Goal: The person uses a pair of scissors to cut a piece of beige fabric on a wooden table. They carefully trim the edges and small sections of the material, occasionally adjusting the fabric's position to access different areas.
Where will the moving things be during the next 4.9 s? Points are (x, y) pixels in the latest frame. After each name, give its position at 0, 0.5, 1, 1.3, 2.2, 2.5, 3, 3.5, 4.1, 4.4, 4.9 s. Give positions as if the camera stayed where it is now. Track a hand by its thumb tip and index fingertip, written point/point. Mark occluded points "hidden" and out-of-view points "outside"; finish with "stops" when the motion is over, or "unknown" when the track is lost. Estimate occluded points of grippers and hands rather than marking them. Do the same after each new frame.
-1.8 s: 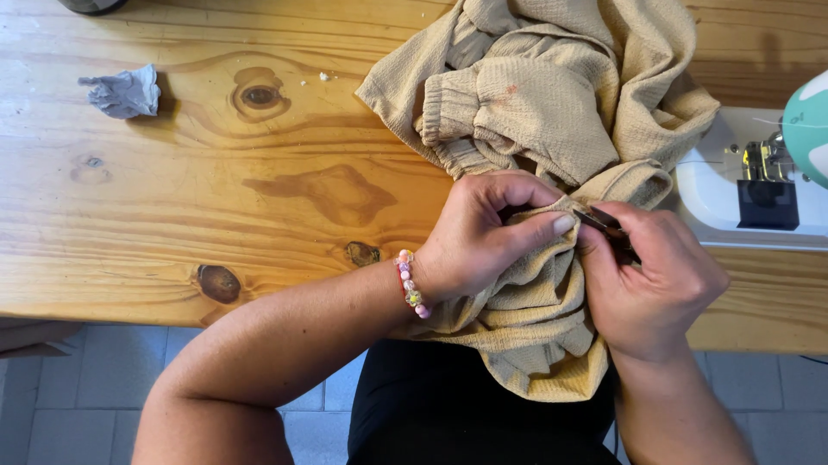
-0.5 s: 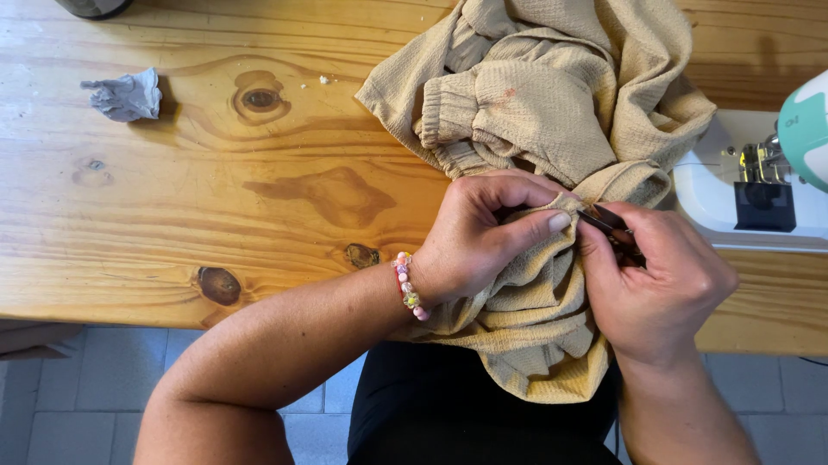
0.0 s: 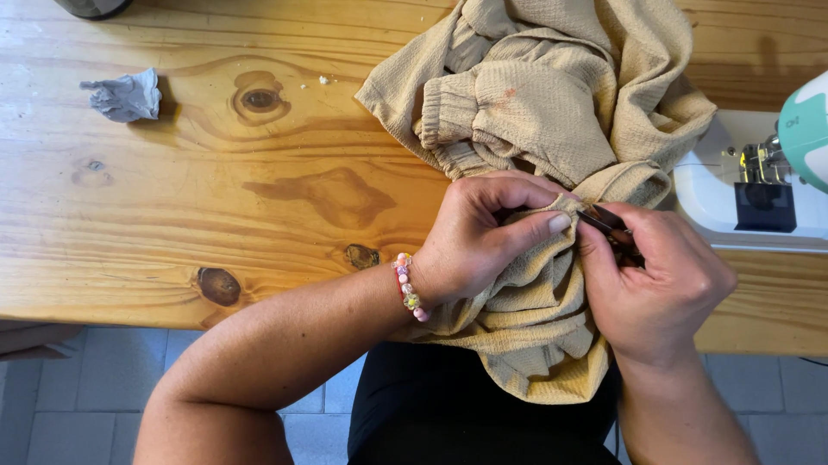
beige fabric garment: (550, 174) (548, 174) (551, 173) (551, 173) (550, 169) (555, 169) (571, 170) (558, 170) stops
small dark thread scissors: (612, 232) (612, 233) (604, 230) (614, 235) (624, 236) (656, 266) (633, 251) (624, 256) (628, 242) (626, 248) (637, 235)
left hand: (567, 223)/(569, 213) (567, 225)/(571, 215) (566, 226)/(566, 222) (570, 228)/(577, 217) (566, 223)/(562, 219) (568, 226)/(561, 223) (580, 248)/(563, 189) (559, 224)/(561, 210) (557, 226)/(559, 225) (559, 223)/(555, 227) (571, 229)/(562, 225)
right hand: (582, 212)/(599, 208) (583, 211)/(606, 206) (582, 214)/(595, 210) (580, 218)/(601, 207) (584, 221)/(598, 199) (601, 231)/(620, 249) (592, 226)/(593, 215) (586, 223)/(584, 224) (591, 221)/(592, 221) (585, 223)/(586, 222) (583, 216)/(596, 213)

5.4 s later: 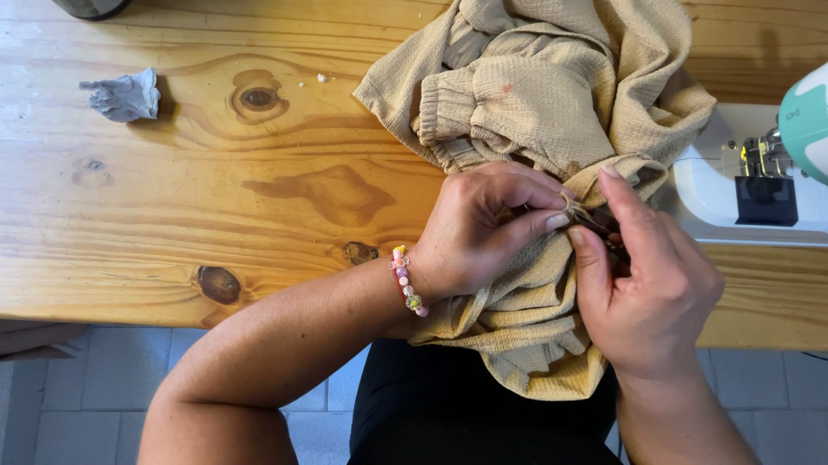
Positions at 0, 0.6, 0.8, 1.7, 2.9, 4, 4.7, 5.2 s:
beige fabric garment: (554, 163) (554, 164) (553, 164) (552, 166) (553, 162) (564, 172) (560, 198) (537, 190)
small dark thread scissors: (605, 232) (603, 234) (602, 234) (606, 238) (626, 240) (686, 247) (748, 241) (727, 224)
left hand: (562, 217)/(562, 212) (563, 219)/(566, 216) (563, 224)/(566, 218) (566, 223)/(563, 218) (567, 234)/(554, 239) (542, 210)/(549, 193) (443, 246)/(445, 236) (311, 101)/(352, 110)
right hand: (580, 221)/(606, 173) (578, 220)/(602, 175) (577, 217)/(601, 177) (579, 218)/(601, 185) (576, 222)/(580, 226) (681, 195)/(683, 207) (744, 226)/(743, 189) (685, 203)/(689, 188)

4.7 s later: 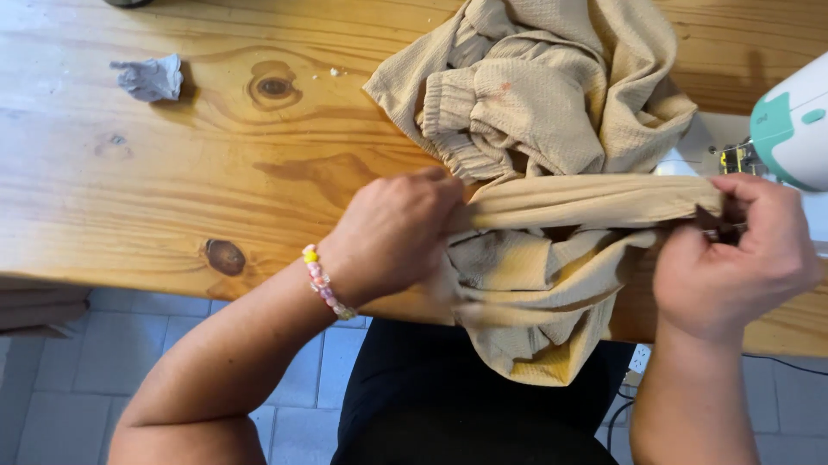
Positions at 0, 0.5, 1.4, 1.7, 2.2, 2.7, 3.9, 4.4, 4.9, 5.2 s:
beige fabric garment: (550, 187) (530, 183) (532, 199) (530, 193) (531, 194) (534, 194) (534, 192) (542, 199) (544, 195) (534, 197)
small dark thread scissors: (722, 232) (703, 218) (648, 259) (657, 259) (588, 272) (629, 268) (752, 284) (640, 267) (616, 280) (647, 244)
left hand: (438, 229)/(441, 219) (325, 75)/(361, 83) (471, 219)/(461, 220) (481, 264)/(483, 245) (505, 255)/(520, 249) (500, 253)/(520, 248) (492, 245)/(510, 242) (504, 246)/(506, 243) (482, 270)/(504, 226) (515, 262)/(513, 264)
right hand: (719, 219)/(718, 184) (666, 198)/(669, 183) (594, 256)/(613, 239) (614, 230)/(609, 213) (524, 233)/(530, 237) (566, 224)/(565, 243) (795, 254)/(770, 283) (578, 292)/(570, 276) (567, 276)/(570, 246) (586, 229)/(591, 232)

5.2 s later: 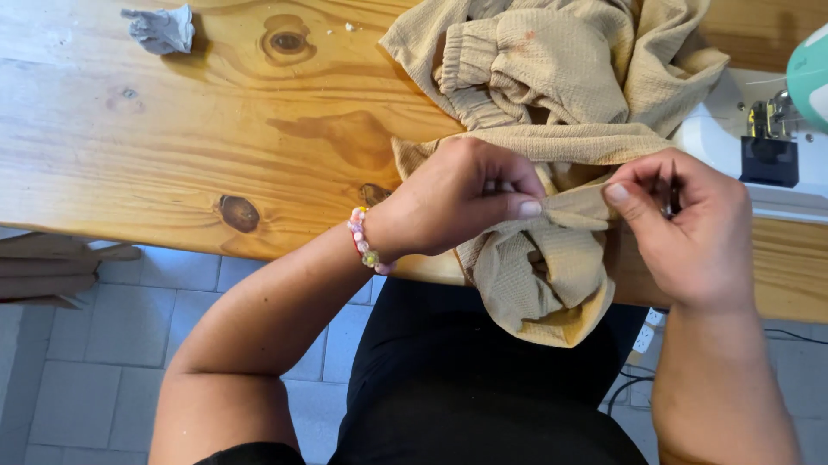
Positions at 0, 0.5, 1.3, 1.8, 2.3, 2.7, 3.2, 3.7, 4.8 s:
beige fabric garment: (559, 145) (556, 142) (557, 141) (556, 141) (556, 141) (562, 144) (558, 153) (557, 150) (572, 100)
small dark thread scissors: (673, 196) (634, 233) (632, 223) (584, 236) (764, 230) (717, 204) (764, 182) (782, 190) (763, 202)
left hand: (538, 208)/(535, 211) (541, 214)/(532, 215) (531, 218)/(541, 213) (533, 217)/(538, 216) (545, 201)/(531, 216) (521, 174)/(492, 171) (398, 178)/(393, 167) (391, 174)/(403, 163) (617, 205)/(660, 150)
right hand: (609, 182)/(615, 185) (574, 188)/(582, 184) (595, 189)/(602, 190) (564, 192)/(564, 195) (682, 187)/(685, 213) (656, 185)/(656, 171) (694, 160)/(691, 161) (713, 164)/(714, 162) (670, 187)/(677, 180)

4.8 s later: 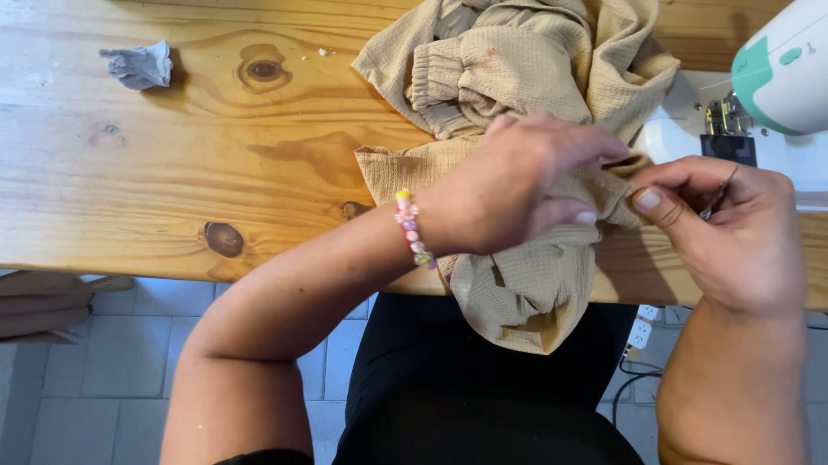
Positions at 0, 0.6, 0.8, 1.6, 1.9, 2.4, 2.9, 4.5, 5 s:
beige fabric garment: (530, 116) (548, 151) (549, 155) (551, 130) (558, 153) (544, 158) (538, 168) (542, 167) (483, 97)
small dark thread scissors: (715, 200) (715, 198) (722, 198) (673, 210) (671, 208) (627, 213) (671, 200) hidden (609, 186)
left hand: (580, 212)/(612, 158) (533, 185)/(520, 196) (537, 186)/(530, 184) (563, 190)/(573, 195) (550, 167)/(557, 176) (519, 155)/(545, 162) (519, 179)/(529, 171) (406, 179)/(401, 193) (262, 141)/(284, 108)
right hand: (631, 191)/(636, 184) (639, 184)/(641, 179) (647, 176)/(650, 177) (593, 214)/(608, 191) (606, 186)/(618, 175) (569, 223)/(574, 205) (596, 200)/(597, 185) (761, 284)/(797, 264) (617, 159)/(599, 146)

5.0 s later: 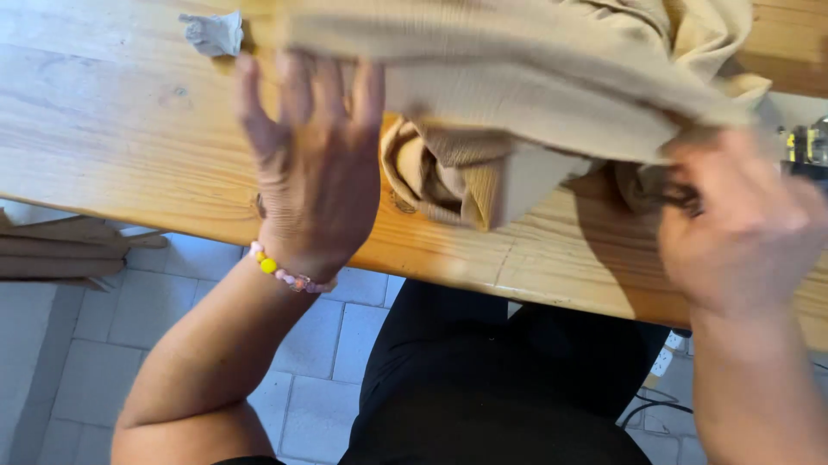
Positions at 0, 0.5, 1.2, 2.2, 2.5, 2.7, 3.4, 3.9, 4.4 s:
beige fabric garment: (556, 90) (551, 116) (542, 127) (550, 129) (548, 129) (552, 134) (540, 128) (545, 134) (536, 119)
small dark thread scissors: (679, 198) (660, 224) (643, 244) (729, 207) (748, 221) (714, 224) hidden hidden (669, 241)
left hand: (334, 110)/(360, 80) (352, 127)/(359, 136) (366, 175)/(372, 170) (344, 145)/(322, 101) (314, 154)/(287, 86) (346, 169)/(336, 115) (359, 177)/(352, 145) (345, 192)/(377, 178) (347, 191)/(376, 186)
right hand: (693, 171)/(674, 154) (663, 182)/(648, 173) (644, 204)/(632, 186) (658, 186)/(696, 152) (664, 200)/(700, 189) (643, 208)/(672, 194) (684, 203)/(700, 210) (672, 181)/(674, 152) (656, 228)/(620, 216)

